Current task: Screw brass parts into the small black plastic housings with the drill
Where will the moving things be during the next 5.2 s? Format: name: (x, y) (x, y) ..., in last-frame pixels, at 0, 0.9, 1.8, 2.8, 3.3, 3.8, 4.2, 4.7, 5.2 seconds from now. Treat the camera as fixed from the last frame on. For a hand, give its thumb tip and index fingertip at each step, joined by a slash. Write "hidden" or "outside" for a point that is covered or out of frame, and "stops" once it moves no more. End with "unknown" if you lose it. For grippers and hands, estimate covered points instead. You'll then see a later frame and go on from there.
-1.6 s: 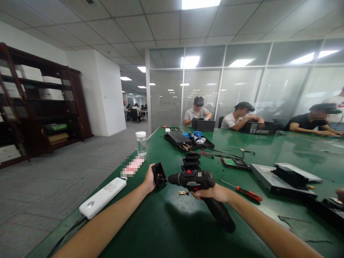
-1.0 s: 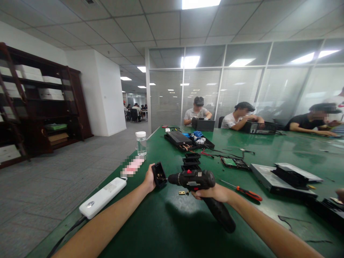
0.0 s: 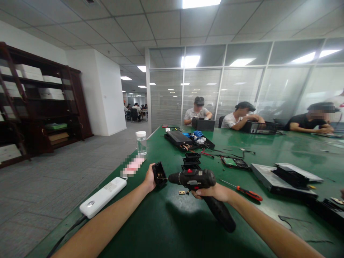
black cordless drill: (202, 185) (203, 185) (210, 179) (207, 187) (205, 190) (203, 189) (202, 189) (201, 192) (202, 194)
right hand: (198, 194)/(199, 197) (200, 197)/(191, 191) (207, 189)/(199, 187) (204, 196)/(196, 192) (200, 200)/(192, 195) (197, 199)/(191, 195) (199, 202)/(193, 198) (199, 207)/(194, 205) (200, 209)/(192, 203)

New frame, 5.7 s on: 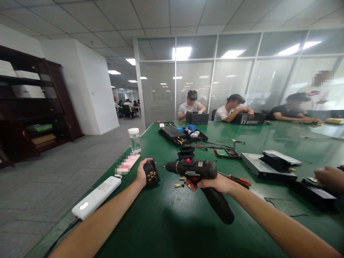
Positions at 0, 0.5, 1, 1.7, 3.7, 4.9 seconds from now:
black cordless drill: (203, 176) (194, 190) (193, 192) (194, 192) (201, 190) (220, 205)
small black plastic housing: (152, 173) (152, 173) (153, 174) (153, 173) hidden (160, 173)
right hand: (199, 187)/(190, 183) (191, 204)/(182, 199) (191, 206)/(176, 181) (191, 205)/(178, 178) (198, 202)/(187, 188) (234, 223)/(215, 184)

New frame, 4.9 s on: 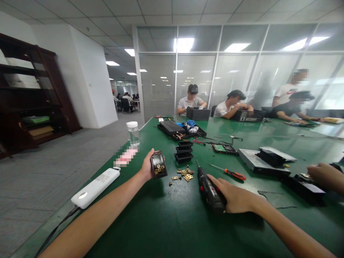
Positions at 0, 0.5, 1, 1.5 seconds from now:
right hand: (226, 210)/(211, 176) (168, 182)/(165, 181) (162, 172)/(162, 175) (164, 172)/(165, 176)

